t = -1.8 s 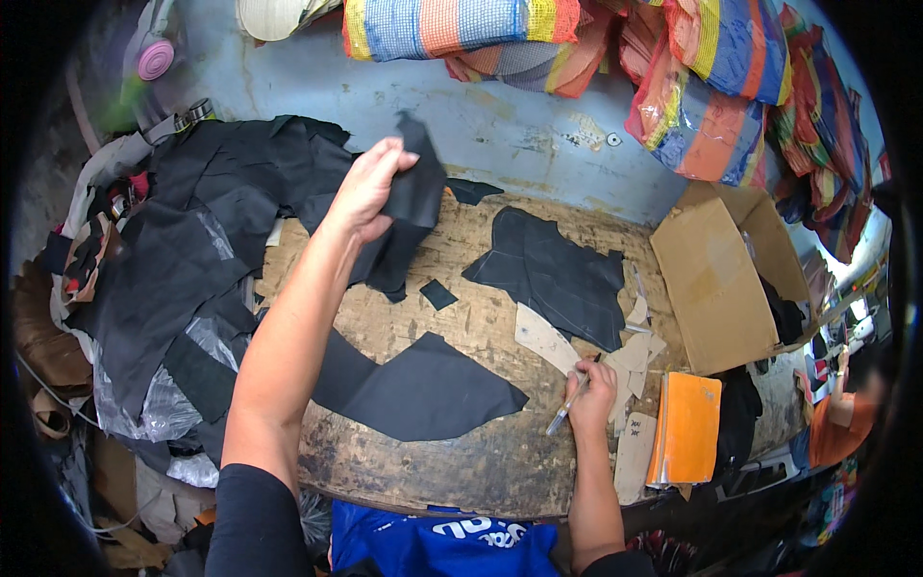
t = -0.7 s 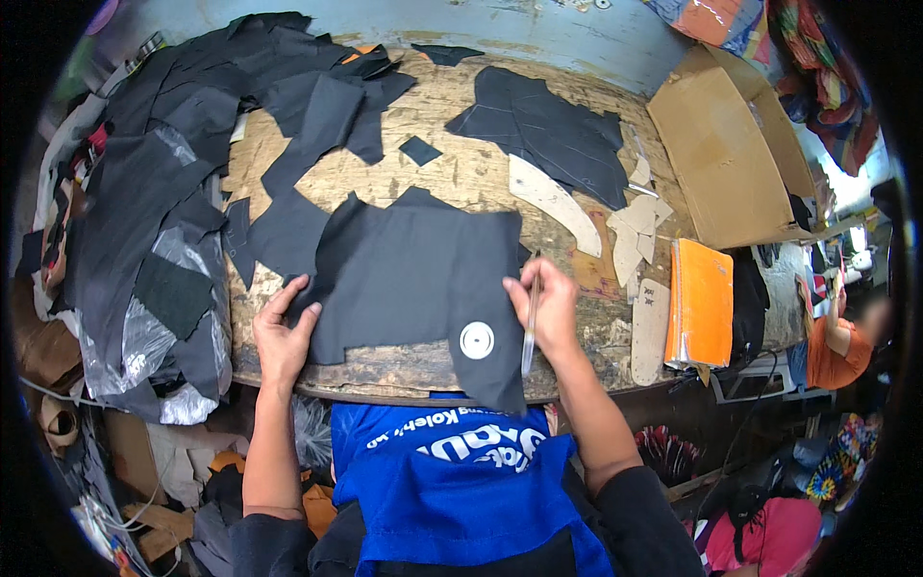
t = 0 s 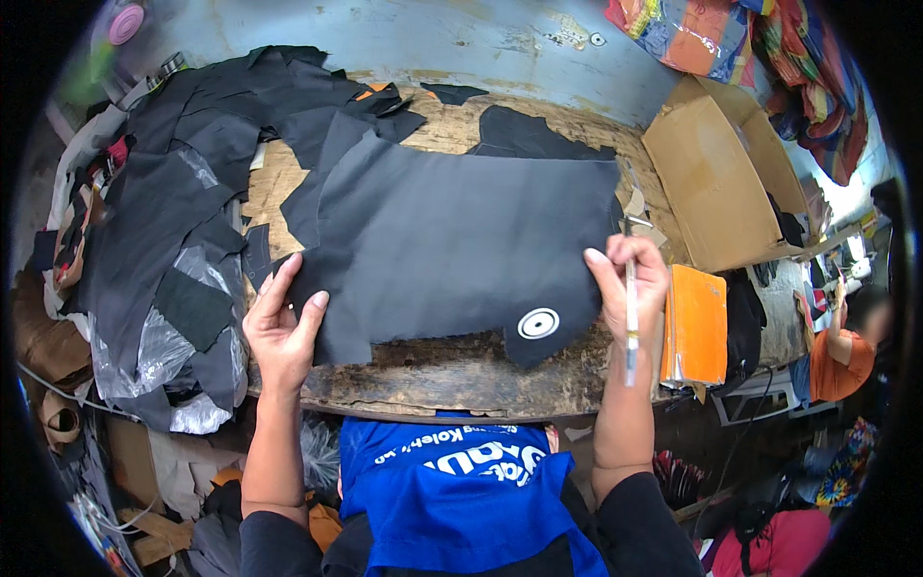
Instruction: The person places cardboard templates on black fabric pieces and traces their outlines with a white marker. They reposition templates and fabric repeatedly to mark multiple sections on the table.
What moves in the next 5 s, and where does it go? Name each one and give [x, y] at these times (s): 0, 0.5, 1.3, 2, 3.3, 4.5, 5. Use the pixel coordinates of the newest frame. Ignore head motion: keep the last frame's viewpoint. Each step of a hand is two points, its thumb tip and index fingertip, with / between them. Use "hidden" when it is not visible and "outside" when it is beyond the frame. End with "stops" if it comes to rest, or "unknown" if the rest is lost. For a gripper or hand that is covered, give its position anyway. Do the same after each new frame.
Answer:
black fabric piece with round white sticker: [454, 248] [450, 304] [409, 337] [378, 350] [386, 315] [363, 332] [363, 332]
white marker pen: [632, 310] [653, 341] [639, 273] [459, 297] [452, 271] [399, 309] [442, 189]
long curved cardboard template: hidden hidden [547, 198] [401, 330] [399, 296] [402, 283] [405, 275]
left hand: [320, 298]/[295, 255] [320, 344]/[288, 301] [352, 359]/[348, 338] [383, 387]/[364, 361] [454, 385]/[416, 333] [455, 387]/[422, 348] [404, 332]/[399, 292]
right hand: [587, 254]/[613, 262] [597, 296]/[625, 297] [588, 235]/[604, 227] [424, 296]/[434, 268] [420, 266]/[429, 242] [370, 354]/[378, 349] [409, 215]/[421, 218]

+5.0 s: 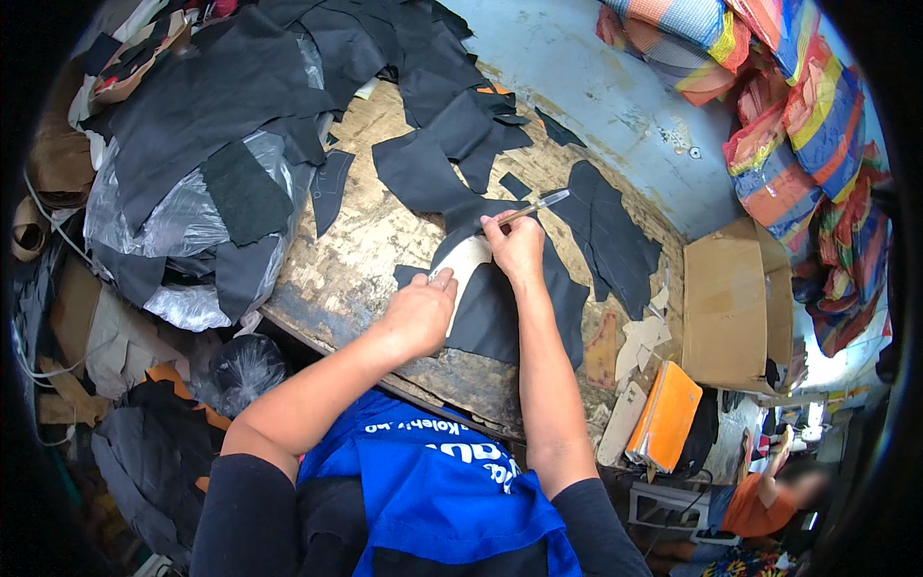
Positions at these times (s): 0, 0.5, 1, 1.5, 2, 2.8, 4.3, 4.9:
white marker pen: [526, 211] [540, 225] [511, 253] [472, 334] [460, 330] [451, 341] [489, 281] [490, 369]
long curved cardboard template: [457, 268] [455, 283] [451, 290] [453, 286] [453, 284] [453, 285] [399, 247] [447, 292]
left hand: [436, 319]/[446, 281] [438, 318]/[463, 257] [426, 323]/[463, 257] [425, 319]/[465, 257] [425, 318]/[465, 255] [426, 317]/[464, 255] [389, 269]/[366, 256] [433, 326]/[426, 309]
right hand: [487, 218]/[494, 225] [501, 225]/[503, 233] [483, 251]/[490, 258] [416, 341]/[423, 339] [414, 334]/[417, 334] [407, 331]/[410, 325] [444, 278]/[445, 279] [449, 321]/[463, 295]

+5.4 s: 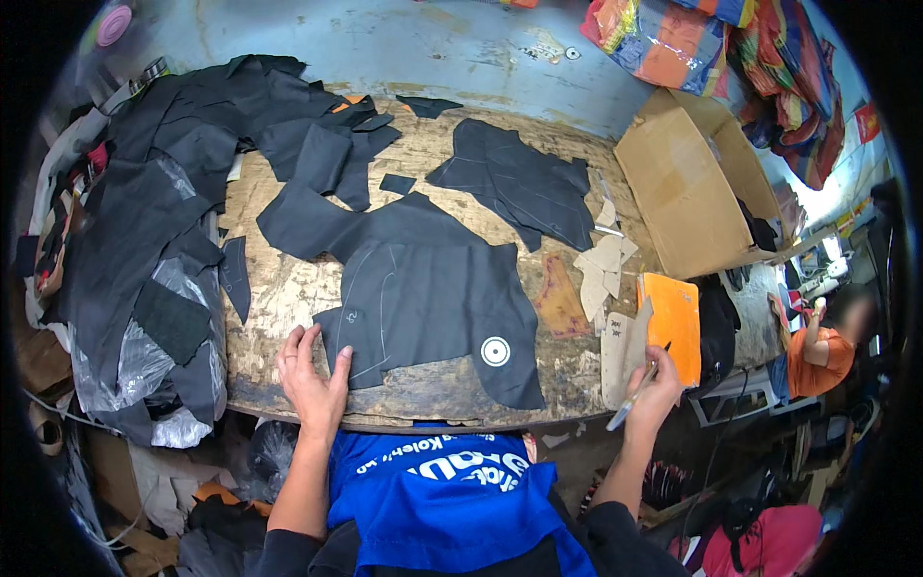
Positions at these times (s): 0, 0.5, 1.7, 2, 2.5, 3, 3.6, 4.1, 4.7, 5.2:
white marker pen: [637, 391] [589, 375] [440, 365] [439, 278] [447, 283] [451, 345] [473, 331] [427, 323] [403, 296] [417, 241]
long curved cardboard template: [636, 346] hidden [616, 356] stops
boot-shaped cardboard template: [560, 301] [560, 301] [410, 316] [399, 336] [398, 335] [393, 325] stops
left hand: [344, 354]/[312, 328] [354, 348]/[322, 318] [322, 366]/[299, 338] [322, 372]/[301, 341] [324, 374]/[303, 342] [319, 369]/[292, 339] [443, 399]/[428, 357] [446, 400]/[431, 363] [448, 398]/[434, 363] [413, 359]/[417, 324]
right hand: [644, 373]/[650, 352] [586, 345]/[601, 334] [416, 356]/[421, 328] [387, 280]/[386, 277] [393, 281]/[393, 279] [413, 351]/[416, 309] [432, 310]/[426, 293] [389, 357]/[392, 352] [372, 324]/[378, 323] [389, 273]/[399, 272]

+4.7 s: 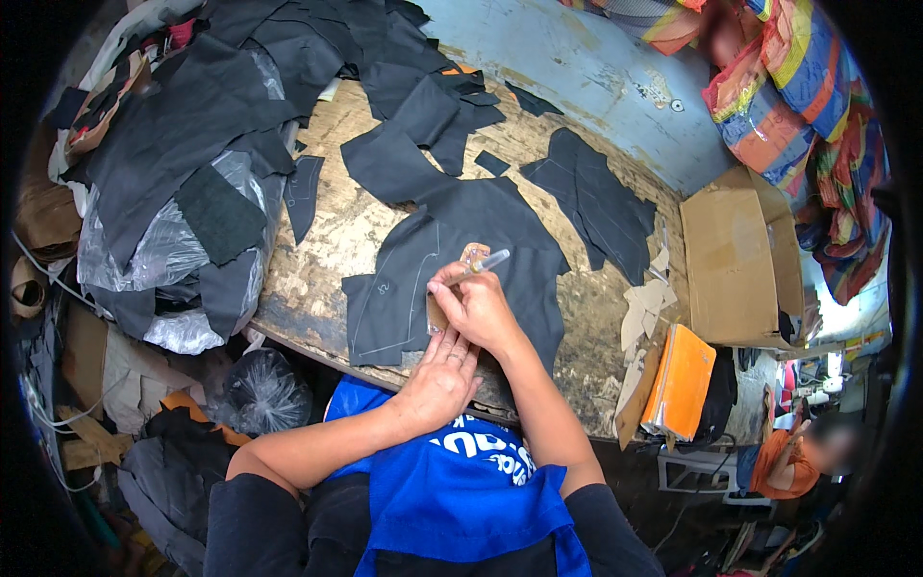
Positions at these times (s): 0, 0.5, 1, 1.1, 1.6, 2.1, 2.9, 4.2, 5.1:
black fabric piece with round white sticker: [461, 281] [461, 281] [461, 281] [461, 281] [461, 281] [461, 281] [461, 281] [461, 281] [425, 294]
white marker pen: [473, 270] [500, 223] [532, 221] [539, 227] [495, 360] [485, 355] [494, 306] [531, 397] [521, 358]
boot-shaped cardboard template: [450, 288] [455, 291] [467, 292] [468, 292] [467, 298] [470, 298] [356, 279] [503, 320] [607, 296]
left hand: [477, 382]/[474, 344] [457, 334]/[472, 302] [458, 331]/[472, 281] [455, 327]/[471, 283] [445, 310]/[468, 279] [444, 303]/[466, 279] [348, 307]/[314, 268] [470, 394]/[477, 351] [321, 297]/[314, 283]
right hand: [434, 286]/[438, 288] [464, 244]/[471, 246] [493, 228]/[497, 236] [500, 228]/[501, 238] [476, 348]/[483, 350] [450, 343]/[455, 339] [448, 301]/[452, 298] [499, 347]/[511, 328] [508, 326]/[529, 317]

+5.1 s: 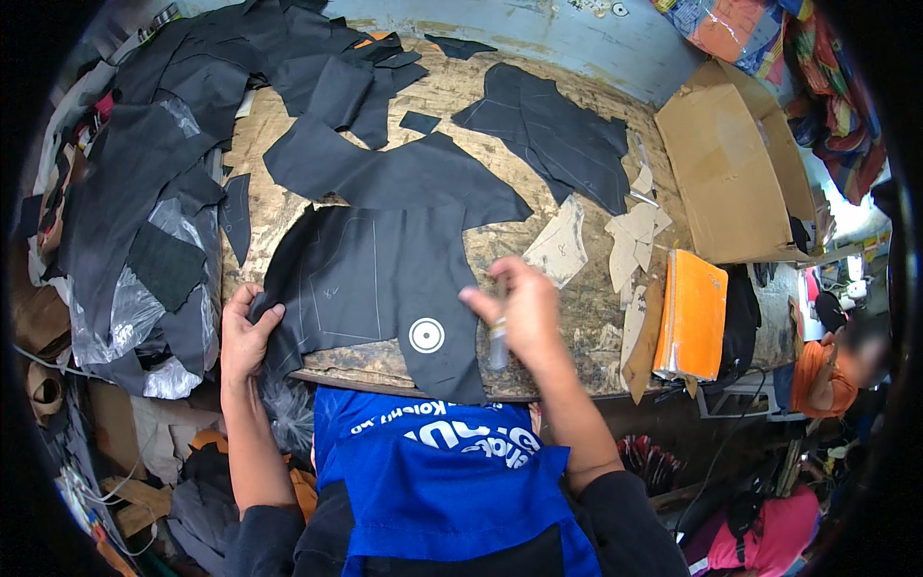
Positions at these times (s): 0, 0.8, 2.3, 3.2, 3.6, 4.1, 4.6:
black fabric piece with round white sticker: [372, 281] [366, 268] [326, 209] stops
white marker pen: [499, 325] [605, 373] [504, 219] [656, 327] [618, 326] [582, 324] [581, 328]
curved black fabric piece: [389, 176] [389, 176] [385, 176] [511, 228] [421, 240] [414, 271] [429, 309]
left hand: [281, 310]/[271, 299] [229, 331]/[208, 283] [274, 298]/[246, 270] [440, 249]/[475, 222] [326, 247]/[331, 210] [320, 240]/[275, 218] [306, 334]/[299, 327]
right hand: [477, 292]/[498, 277] [534, 318]/[574, 311] [498, 206]/[507, 192] [600, 250]/[644, 262] [571, 286]/[604, 279] [546, 311]/[563, 294] [560, 285]/[578, 275]

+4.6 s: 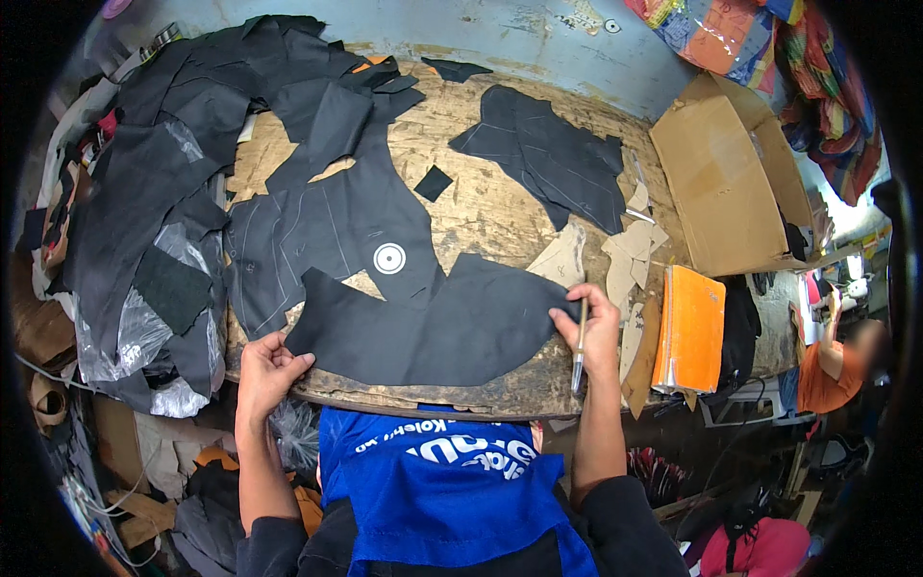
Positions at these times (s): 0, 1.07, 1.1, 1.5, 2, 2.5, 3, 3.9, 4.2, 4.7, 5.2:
white marker pen: [580, 346] [509, 386] [496, 378] [486, 344] [518, 258] [362, 293] [355, 275] [476, 292] [444, 369] [360, 344] [377, 339]
boot-shaped cardboard template: [562, 260] [393, 330] [393, 329] [390, 382] [362, 351] [341, 344] [335, 344] [362, 347] [360, 348] [359, 338] [350, 341]
curved black fabric piece: [430, 332] [418, 347] stops
left hand: [311, 356]/[304, 350] [374, 376]/[349, 334] [372, 370]/[354, 332] [354, 371]/[328, 342] [407, 389]/[396, 347] [415, 382]/[400, 344] [418, 385]/[404, 343] [412, 384]/[397, 340] [402, 376]/[395, 341] [339, 270]/[363, 274] [339, 273]/[361, 276]
right hand: [558, 305]/[576, 295] [445, 332]/[451, 299] [428, 342]/[435, 312] [410, 347]/[406, 322] [450, 249]/[440, 245] [323, 333]/[330, 328] [328, 308]/[335, 301] [425, 309]/[435, 310] [420, 357]/[423, 356] [326, 354]/[325, 345] [348, 357]/[350, 352]

